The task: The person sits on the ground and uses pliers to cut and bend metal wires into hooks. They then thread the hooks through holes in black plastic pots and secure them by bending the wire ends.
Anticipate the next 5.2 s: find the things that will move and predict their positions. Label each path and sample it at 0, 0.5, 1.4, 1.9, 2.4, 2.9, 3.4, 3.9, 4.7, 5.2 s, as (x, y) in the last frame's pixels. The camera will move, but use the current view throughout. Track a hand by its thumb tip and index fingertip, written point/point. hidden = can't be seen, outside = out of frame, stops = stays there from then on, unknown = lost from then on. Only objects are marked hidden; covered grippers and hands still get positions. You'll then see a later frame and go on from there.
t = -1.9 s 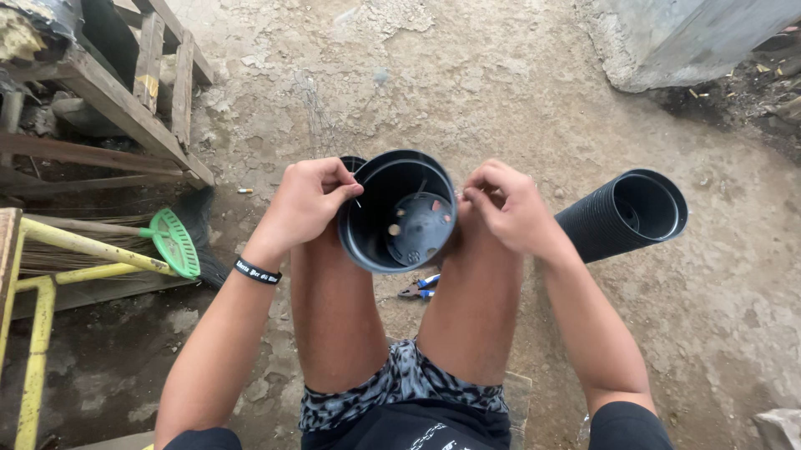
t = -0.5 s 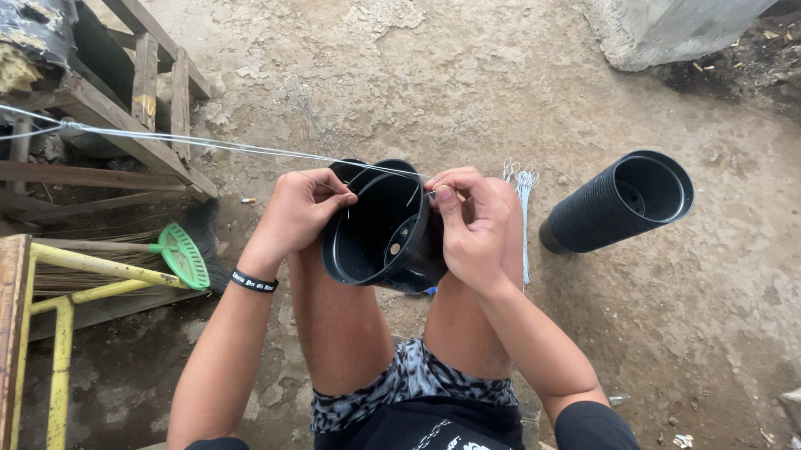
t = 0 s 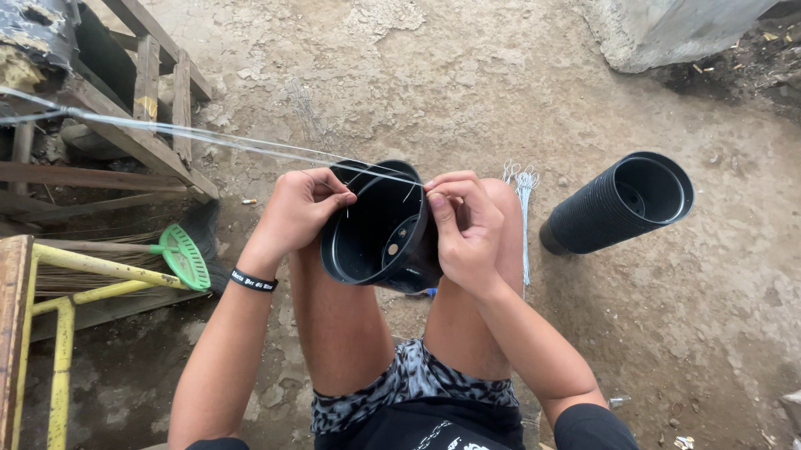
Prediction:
black plastic pot: (380, 228) (396, 221) (396, 226) (394, 230) (391, 232) (392, 236) (395, 228) (403, 230) (441, 228) (456, 186)
three-strand wire hanger: (213, 138) (292, 107) (405, 88) (415, 98) (397, 81) (414, 93) (390, 108) (364, 130) hidden hidden
left hand: (347, 195)/(347, 197) (355, 192)/(350, 192) (356, 200)/(343, 204) (356, 203)/(343, 205) (354, 206)/(341, 208) (353, 210)/(340, 212) (337, 216)/(330, 216) (324, 223)/(321, 220) (389, 226)/(384, 217) (446, 166)/(439, 162)
right hand: (434, 194)/(431, 196) (452, 183)/(451, 176) (448, 193)/(440, 186) (440, 214)/(449, 181) (428, 208)/(439, 181) (432, 205)/(438, 195) (338, 275)/(361, 252) (365, 260)/(370, 249) (441, 271)/(445, 259) (431, 246)/(429, 230)

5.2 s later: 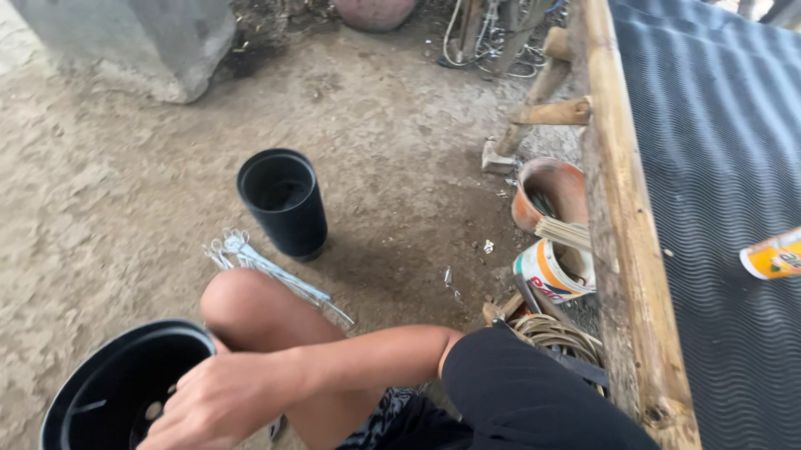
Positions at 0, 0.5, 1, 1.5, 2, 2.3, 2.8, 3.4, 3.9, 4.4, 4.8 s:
black plastic pot: (125, 390) (93, 425) outside (119, 445) (119, 442) (118, 439) (114, 449) outside outside outside outside
left hand: (91, 390)/(79, 396) (40, 428)/(30, 432) outside outside outside outside outside outside outside outside outside
right hand: outside/(159, 449) outside outside outside outside outside outside (161, 431)/outside outside outside outside

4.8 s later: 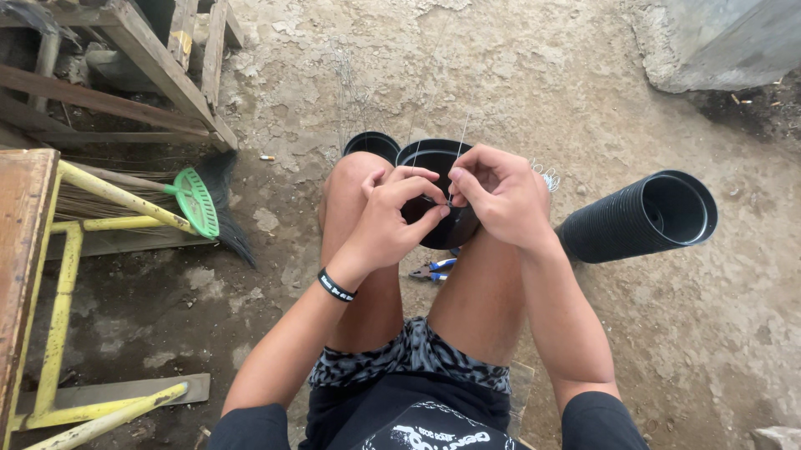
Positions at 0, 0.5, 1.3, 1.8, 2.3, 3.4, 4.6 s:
black plastic pot: (438, 194) (437, 195) (438, 192) (445, 195) (447, 193) (476, 162) (459, 238)
three-strand wire hanger: (462, 131) (457, 129) (453, 125) (438, 110) (428, 109) (442, 135) hidden
left hand: (443, 214)/(440, 206) (445, 213)/(439, 205) (439, 206)/(443, 205) (439, 209)/(448, 197) (431, 233)/(437, 225) (422, 186)/(410, 172) (423, 217)/(420, 208)
right hand: (454, 173)/(453, 176) (450, 168)/(450, 173) (447, 166)/(445, 171) (453, 183)/(456, 185) (470, 241)/(464, 234) (449, 207)/(446, 205) (535, 212)/(530, 183)

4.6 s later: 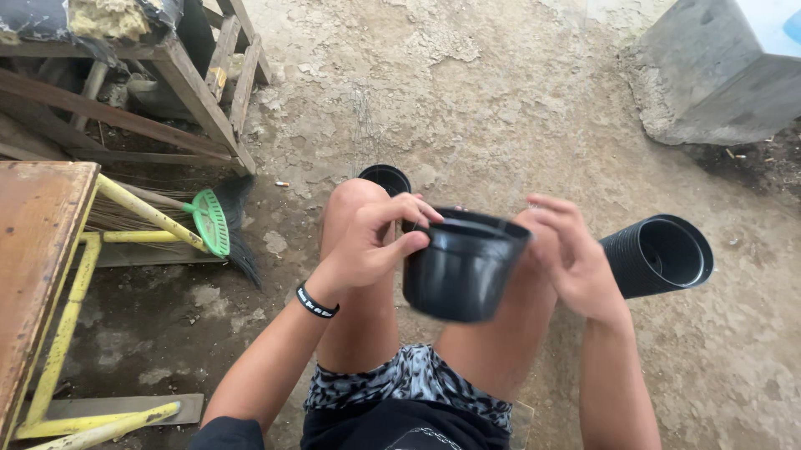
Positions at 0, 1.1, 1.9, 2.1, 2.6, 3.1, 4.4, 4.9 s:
black plastic pot: (463, 264) (454, 233) (456, 231) (456, 233) (460, 233) (462, 231) (492, 194) (491, 185)
three-strand wire hanger: hidden (517, 134) (507, 124) (516, 124) (524, 131) (536, 128) (491, 126) (459, 129)
left hand: (431, 243)/(429, 234) (465, 258)/(464, 252) (463, 265)/(478, 252) (468, 256)/(470, 251) (473, 269)/(479, 262) (467, 263)/(474, 255) (450, 216)/(447, 197) (445, 211)/(446, 216)
right hand: (534, 244)/(529, 218) (483, 206)/(472, 204) (473, 194)/(470, 202) (482, 194)/(476, 200) (500, 182)/(489, 196) (503, 193)/(492, 202) (470, 245)/(470, 242) (474, 240)/(473, 235)

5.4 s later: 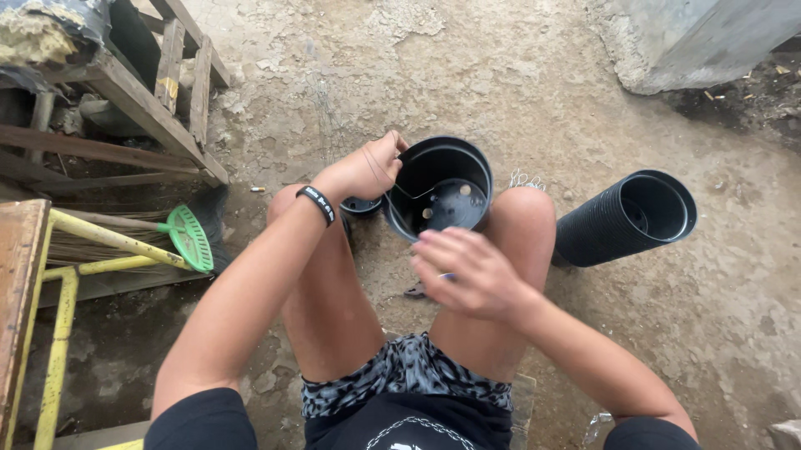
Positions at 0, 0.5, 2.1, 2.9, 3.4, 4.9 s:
black plastic pot: (438, 190) (442, 226) (417, 193) (361, 148) (359, 153) (362, 170)
three-strand wire hanger: (376, 156) (401, 107) (378, 150) (343, 116) (341, 109) (322, 101)
left hand: (397, 160)/(402, 146) (354, 76)/(397, 90) (392, 14)/(391, 38) (330, 67)/(327, 59) (320, 40)/(317, 35) unknown
right hand: (422, 274)/(411, 261) (451, 277)/(468, 267) (419, 239)/(412, 231) (359, 172)/(348, 159) (361, 175)/(353, 167) (506, 135)/(510, 135)

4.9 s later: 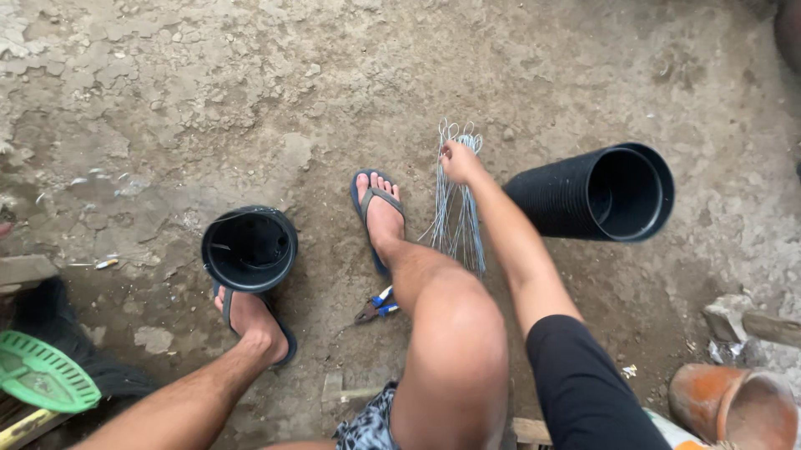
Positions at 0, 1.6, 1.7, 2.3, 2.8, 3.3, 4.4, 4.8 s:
three-strand wire hanger: (446, 194) hidden outside outside outside outside outside outside
right hand: (434, 153)/(439, 147) (614, 303)/(577, 282) outside outside outside outside outside outside

